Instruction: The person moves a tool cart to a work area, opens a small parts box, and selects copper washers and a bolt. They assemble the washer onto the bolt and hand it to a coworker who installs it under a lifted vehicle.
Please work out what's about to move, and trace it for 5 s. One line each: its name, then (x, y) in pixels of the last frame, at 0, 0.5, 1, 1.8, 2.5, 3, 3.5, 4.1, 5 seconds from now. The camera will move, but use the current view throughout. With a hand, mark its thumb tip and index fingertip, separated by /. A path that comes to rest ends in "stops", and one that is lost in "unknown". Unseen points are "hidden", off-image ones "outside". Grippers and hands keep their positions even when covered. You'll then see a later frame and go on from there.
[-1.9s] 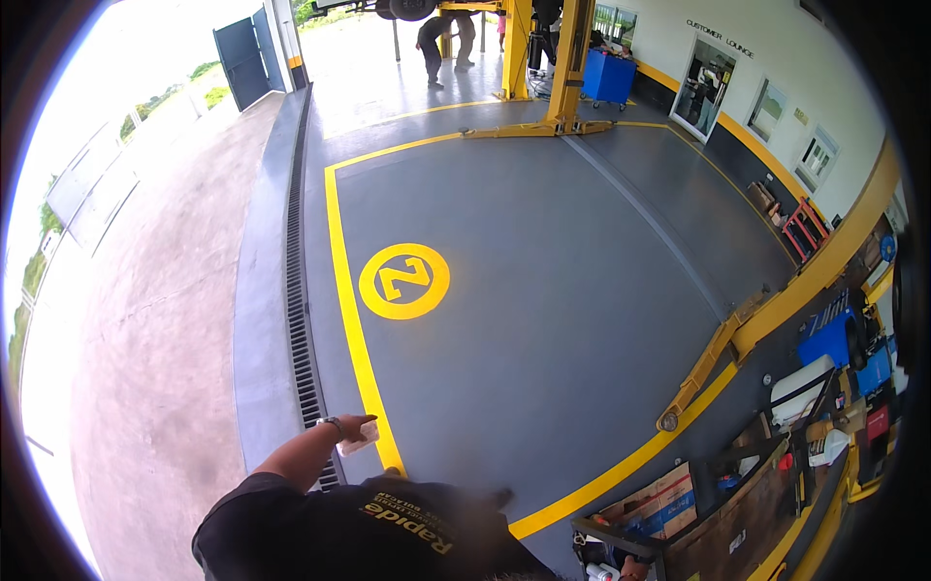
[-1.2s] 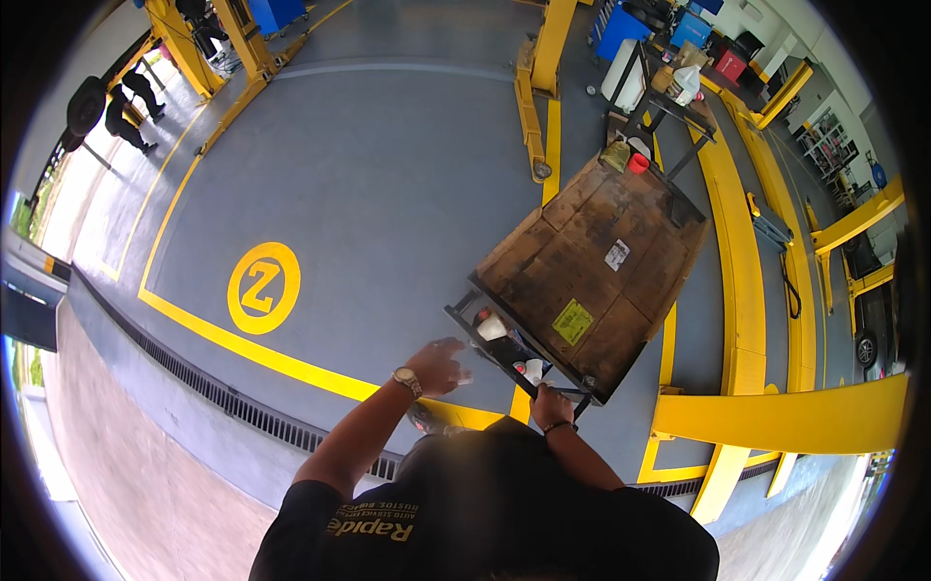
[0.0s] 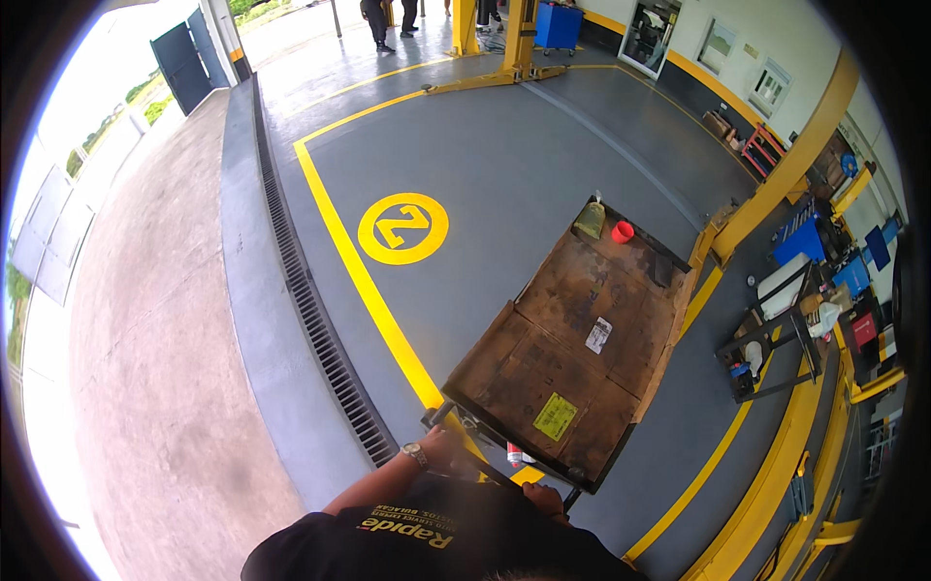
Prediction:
cardboard-topped tool cart: (576, 349) (508, 240) (432, 140) (369, 81) (358, 59) (362, 46) (375, 36) (384, 24) (405, 14)
clear plastic parts box: hidden hidden hidden (367, 133) (360, 92) (361, 74) (373, 57) (385, 42) (395, 29)
left hand: (454, 470)/(462, 458) (458, 399)/(461, 394) (434, 250)/(429, 249) (367, 134)/(365, 135) (360, 92)/(358, 93) (359, 74)/(357, 75) (384, 54)/(383, 56) (385, 42)/(384, 43) (394, 29)/(393, 29)
right hand: (526, 492)/(528, 491) (531, 395)/(540, 385) (483, 226)/(491, 222) (405, 120)/(409, 118) (387, 81)/(390, 79) (384, 64)/(385, 64) (402, 48)/(403, 48) (403, 37)/(404, 35) (410, 26)/(413, 26)

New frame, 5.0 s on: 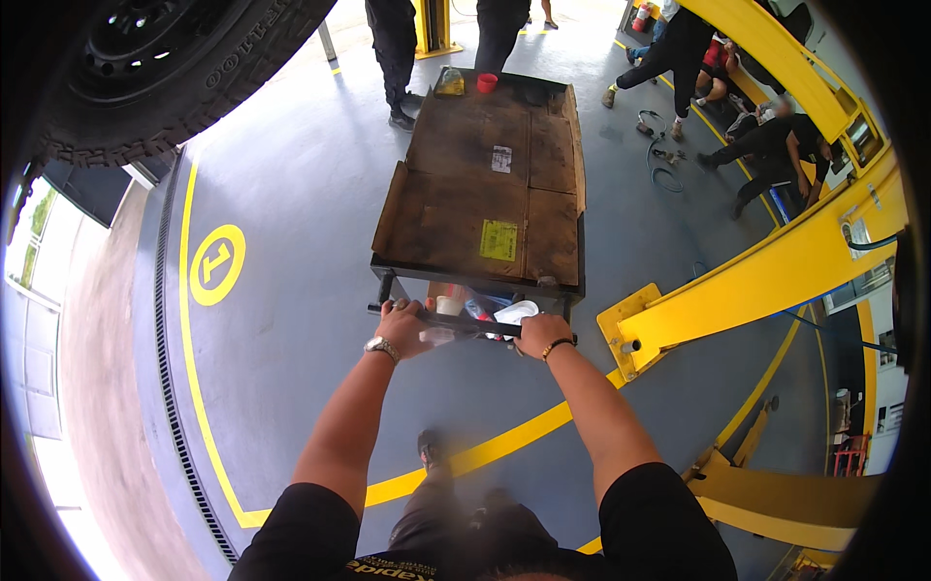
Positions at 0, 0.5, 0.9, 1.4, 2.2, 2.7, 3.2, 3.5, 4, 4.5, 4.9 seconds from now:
cardboard-topped tool cart: (487, 182) (554, 103) (576, 65) (558, 71) (580, 74) (583, 71) (575, 67) (575, 70) stops
clear plastic parts box: (436, 336) (503, 211) (551, 144) (552, 131) (566, 141) (567, 143) (569, 147) (569, 149) (570, 147) (569, 147) (608, 107)
left hand: (431, 347)/(426, 334) (498, 217)/(494, 209) (548, 147)/(543, 143) (541, 130)/(541, 131) (564, 144)/(560, 142) (565, 144)/(563, 143) (568, 146)/(564, 145) (567, 148)/(564, 146) (569, 145)/(565, 143) (569, 147)/(563, 144) (609, 108)/(604, 99)
right hand: (517, 337)/(530, 331) (571, 225)/(580, 223) (607, 159)/(614, 158) (604, 149)/(610, 147) (609, 147)/(614, 145) (607, 147)/(611, 145) (610, 153)/(613, 148) stops

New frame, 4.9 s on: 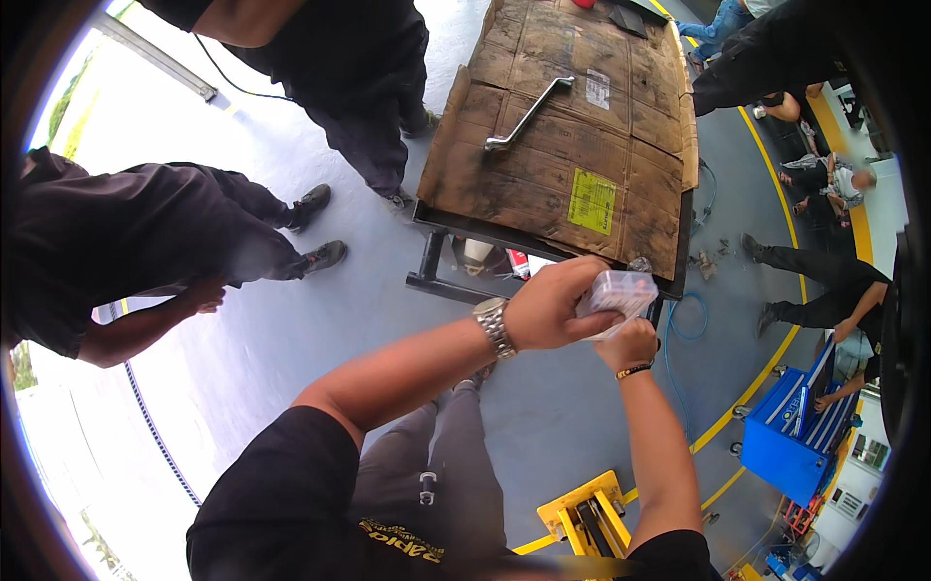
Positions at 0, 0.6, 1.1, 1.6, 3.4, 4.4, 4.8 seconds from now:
cardboard-topped tool cart: (567, 131) (569, 113) (559, 114) (572, 111) (566, 151) stops
clear plastic parts box: (618, 296) (606, 214) (606, 214) (606, 214) (597, 216) (566, 210) (574, 206)
left hand: (611, 321)/(616, 281) (514, 303)/(500, 304) (506, 309)/(475, 298) (517, 317)/(494, 307) (177, 64)/(156, 13) (569, 239)/(549, 206) (557, 247)/(556, 181)
right hand: (600, 331)/(608, 324) (595, 338)/(602, 332) (591, 351)/(611, 342) (605, 351)/(612, 345) (614, 246)/(608, 198) (574, 233)/(572, 208) (588, 230)/(594, 225)

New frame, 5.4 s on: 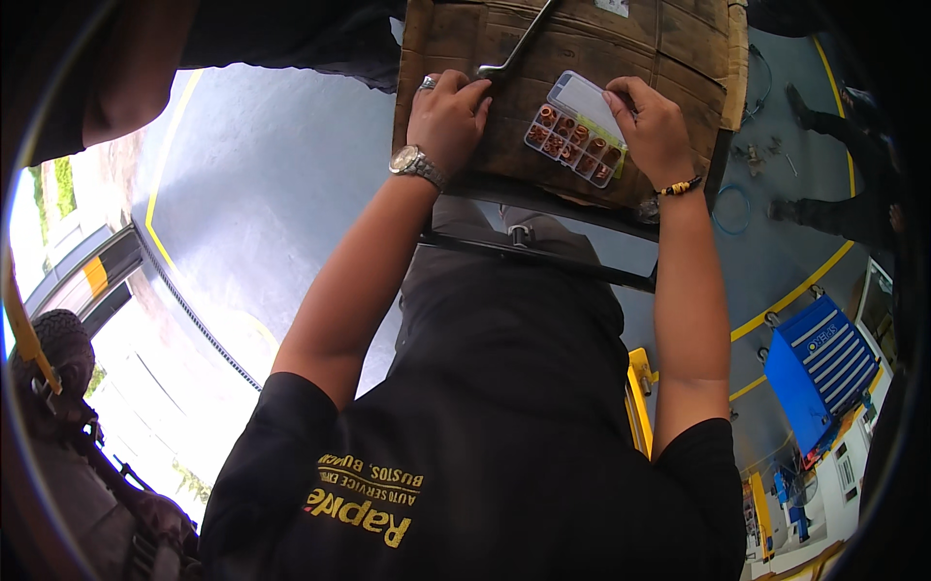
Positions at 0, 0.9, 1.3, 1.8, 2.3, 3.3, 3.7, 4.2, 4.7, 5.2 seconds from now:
dark worn washer: (489, 114) (485, 158) (484, 157) (493, 164) (498, 167) (488, 205) (488, 217) (500, 227) (466, 169) (479, 156)
small copper washer: hidden (549, 119) (544, 128) (535, 145) (524, 166) (515, 203) (519, 213) (526, 215) (582, 136) hidden
left hand: (489, 101)/(487, 88) (480, 165)/(476, 157) (482, 161)/(475, 151) (493, 171)/(486, 161) (494, 174)/(492, 161) (482, 219)/(494, 189) (485, 230)/(498, 201) (498, 241)/(501, 219) (469, 175)/(466, 164) (481, 160)/(478, 148)
right hand: (608, 92)/(610, 87) (556, 130)/(561, 126) (556, 119)/(562, 117) (554, 118)/(558, 117) (537, 154)/(534, 156) (537, 198)/(531, 189) (546, 202)/(524, 195) (534, 216)/(529, 205) (585, 136)/(585, 138) (601, 137)/(603, 127)

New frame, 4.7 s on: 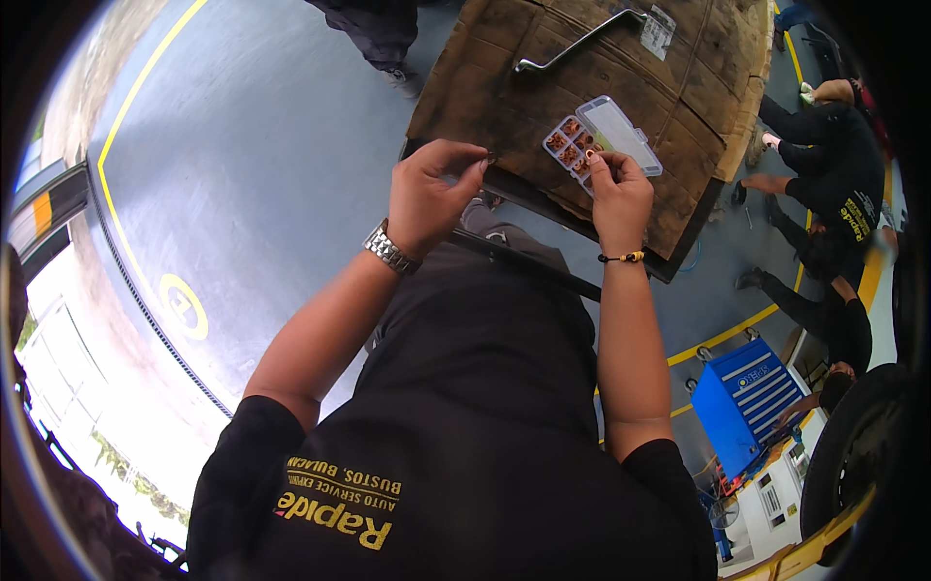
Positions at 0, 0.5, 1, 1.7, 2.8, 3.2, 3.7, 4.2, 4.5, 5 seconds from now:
dark worn washer: (489, 157) (497, 149) (500, 144) (524, 153) (579, 177) (583, 185) (584, 210) (545, 199) (508, 141) hidden
shiny copper washer: hidden hidden hidden (558, 169) (588, 180) (586, 194) (592, 213) (645, 195) (616, 195) (607, 163)
left hand: (484, 164)/(483, 152) (493, 152)/(493, 140) (493, 150)/(492, 139) (515, 157)/(514, 144) (558, 185)/(571, 163) (556, 192)/(569, 165) (561, 216)/(568, 190) (523, 207)/(534, 189) (501, 148)/(506, 137) (499, 124)/(503, 113)
right hand: (594, 155)/(592, 157) (607, 159)/(610, 151) (595, 156)/(599, 156) (578, 164)/(571, 166) (607, 183)/(593, 179) (605, 196)/(594, 187) (602, 217)/(608, 220) (638, 203)/(655, 198) (619, 203)/(620, 194) (611, 171)/(611, 171)

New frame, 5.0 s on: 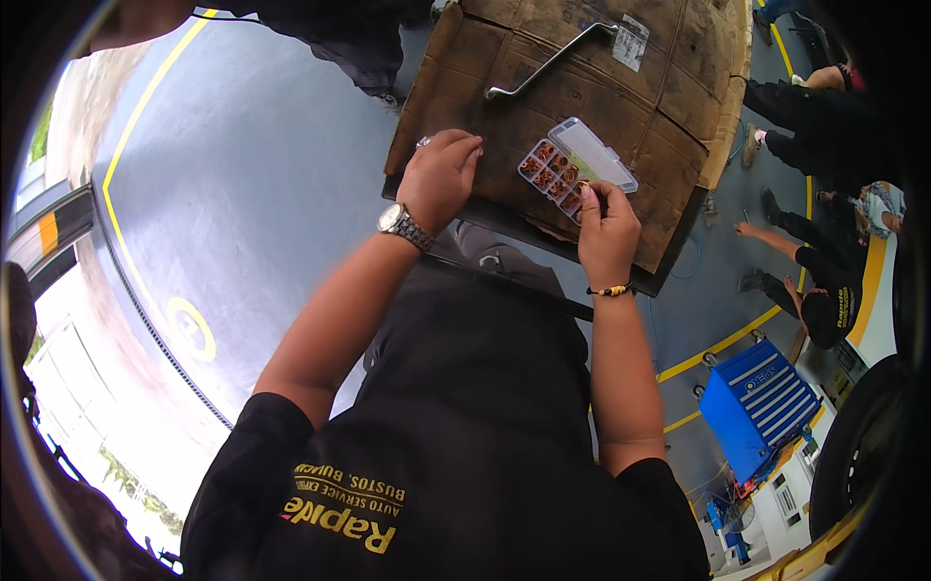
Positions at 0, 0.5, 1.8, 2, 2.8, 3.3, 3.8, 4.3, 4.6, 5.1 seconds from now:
shiny copper washer: (585, 183) (603, 228) (601, 232) (599, 235) (586, 234) (594, 230) stops
right hand: (588, 190)/(590, 190) (605, 231)/(607, 233) (598, 237)/(599, 239) stops

